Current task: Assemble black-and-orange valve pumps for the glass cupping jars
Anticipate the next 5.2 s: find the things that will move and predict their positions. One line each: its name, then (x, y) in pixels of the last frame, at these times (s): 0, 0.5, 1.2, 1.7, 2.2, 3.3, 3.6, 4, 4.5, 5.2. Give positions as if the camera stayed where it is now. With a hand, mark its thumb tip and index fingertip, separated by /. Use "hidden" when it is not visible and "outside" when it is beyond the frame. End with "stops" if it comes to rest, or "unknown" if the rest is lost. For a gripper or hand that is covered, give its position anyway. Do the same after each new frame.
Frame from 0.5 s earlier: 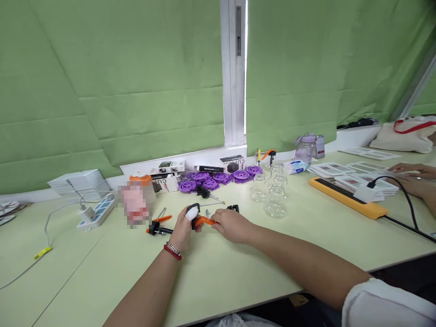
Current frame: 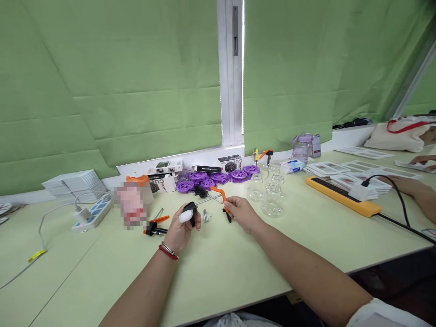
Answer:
black pump head with metal spout: (191, 210) (194, 212) (202, 219) (192, 218) (184, 213) (199, 219) (202, 221) (196, 217) (202, 222) (197, 216)
orange pump lever: (220, 192) (219, 197) (204, 212) (198, 212) (184, 208) (203, 213) (210, 218) hidden hidden hidden
left hand: (193, 212)/(197, 209) (198, 212)/(199, 211) (199, 214)/(208, 211) (190, 206)/(199, 208) (181, 202)/(187, 206) (195, 206)/(202, 215) (196, 207)/(202, 216) (190, 204)/(198, 213) (201, 213)/(205, 213) (210, 228)/(210, 219)
right hand: (223, 201)/(223, 204) (221, 205)/(220, 208) (214, 219)/(208, 219) (216, 218)/(211, 212) (206, 227)/(208, 227) (203, 200)/(202, 206) (202, 204)/(200, 209) (195, 221)/(193, 215) (202, 223)/(197, 221) (202, 225)/(200, 229)

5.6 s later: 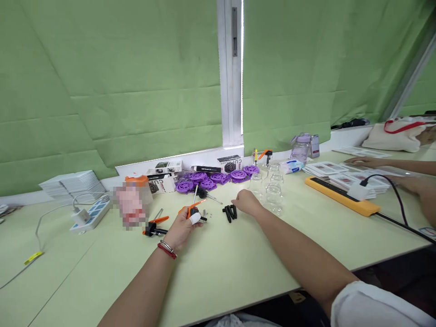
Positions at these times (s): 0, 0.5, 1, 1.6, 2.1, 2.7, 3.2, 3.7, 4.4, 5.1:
black pump head with metal spout: (194, 213) (193, 212) (195, 211) (192, 213) (192, 215) (194, 212) (195, 204) (201, 206) (204, 211) (201, 218)
black pump tube: (234, 211) (236, 203) (213, 218) (210, 219) (210, 219) (208, 220) (210, 227) (207, 227) (211, 232) (206, 229)
left hand: (202, 214)/(199, 212) (199, 212)/(197, 209) (200, 213)/(200, 209) (204, 221)/(199, 210) (205, 221)/(199, 211) (204, 217)/(193, 200) (201, 214)/(195, 195) (216, 238)/(202, 195) (217, 245)/(208, 200) (212, 236)/(206, 205)
right hand: (232, 199)/(236, 202) (239, 206)/(241, 204) (216, 221)/(215, 223) (213, 222)/(209, 223) (213, 222)/(208, 222) (211, 224)/(199, 219) (205, 220)/(201, 215) (206, 225)/(203, 228) (207, 224)/(203, 227) (222, 203)/(220, 206)

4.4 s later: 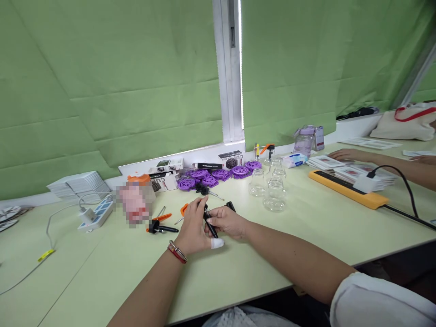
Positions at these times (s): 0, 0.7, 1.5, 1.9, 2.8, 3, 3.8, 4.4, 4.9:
black pump head with metal spout: (204, 208) (202, 215) (204, 231) (204, 231) (210, 232) (207, 230) stops
orange pump lever: hidden hidden (191, 239) (192, 240) (202, 237) (195, 240) stops
left hand: (219, 241)/(209, 197) (214, 232)/(207, 202) (204, 220)/(211, 215) (203, 219)/(211, 215) (216, 226)/(216, 214) (208, 217)/(212, 215) (208, 217)/(211, 218) (208, 218)/(210, 220) (207, 218)/(213, 216)
right hand: (207, 221)/(204, 224) (224, 200)/(222, 203) (216, 215)/(217, 219) (218, 218)/(216, 221) (215, 213)/(211, 216) (214, 213)/(212, 212) (208, 224)/(206, 223) (206, 229)/(207, 222) (206, 230)/(208, 223)

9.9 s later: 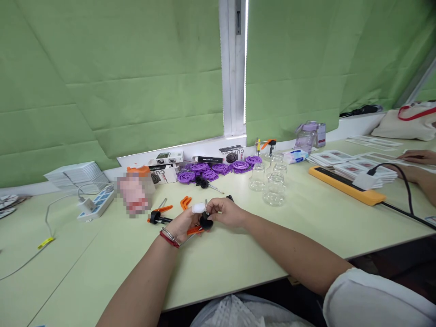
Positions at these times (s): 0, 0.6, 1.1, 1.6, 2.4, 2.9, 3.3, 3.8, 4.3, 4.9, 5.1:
black pump head with metal spout: (206, 222) (206, 222) (206, 222) (205, 223) (202, 215) (196, 199) (187, 198) (194, 212) (176, 207) (163, 204) hidden
orange pump lever: (194, 230) (193, 231) (192, 231) (191, 232) (185, 229) (186, 217) (181, 211) (203, 213) (185, 208) (174, 205) (165, 204)
black pump tube: hidden hidden hidden hidden (190, 206) (174, 200) (161, 214) (192, 239) (184, 227) (178, 219) (173, 217)
left hand: (206, 207)/(212, 208) (206, 207)/(213, 208) (206, 207)/(213, 209) (205, 206)/(212, 210) (192, 196)/(209, 203) (190, 199)/(193, 189) (195, 205)/(187, 191) (204, 213)/(204, 205) unknown
right hand: (208, 220)/(208, 214) (208, 220)/(209, 214) (207, 220)/(208, 214) (207, 221)/(208, 213) (206, 215)/(208, 207) (203, 224)/(206, 221) (206, 220)/(208, 222) (215, 206)/(216, 210) (219, 198)/(217, 193) (221, 197)/(219, 193) (227, 189)/(226, 186)

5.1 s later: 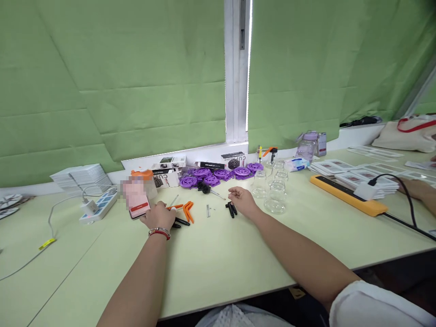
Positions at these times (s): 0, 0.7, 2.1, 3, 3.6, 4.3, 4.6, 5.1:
black pump head with metal spout: (205, 188) (204, 189) hidden (190, 204) (202, 216) (187, 207) stops
orange pump lever: (189, 211) (189, 211) (189, 207) (219, 194) (210, 211) (198, 200) stops
right hand: (229, 195)/(228, 192) (221, 199)/(221, 197) (197, 216)/(201, 219) (224, 202)/(227, 210) (220, 218)/(225, 224) (219, 215)/(212, 216) (216, 220)/(209, 218) (215, 230)/(217, 233)

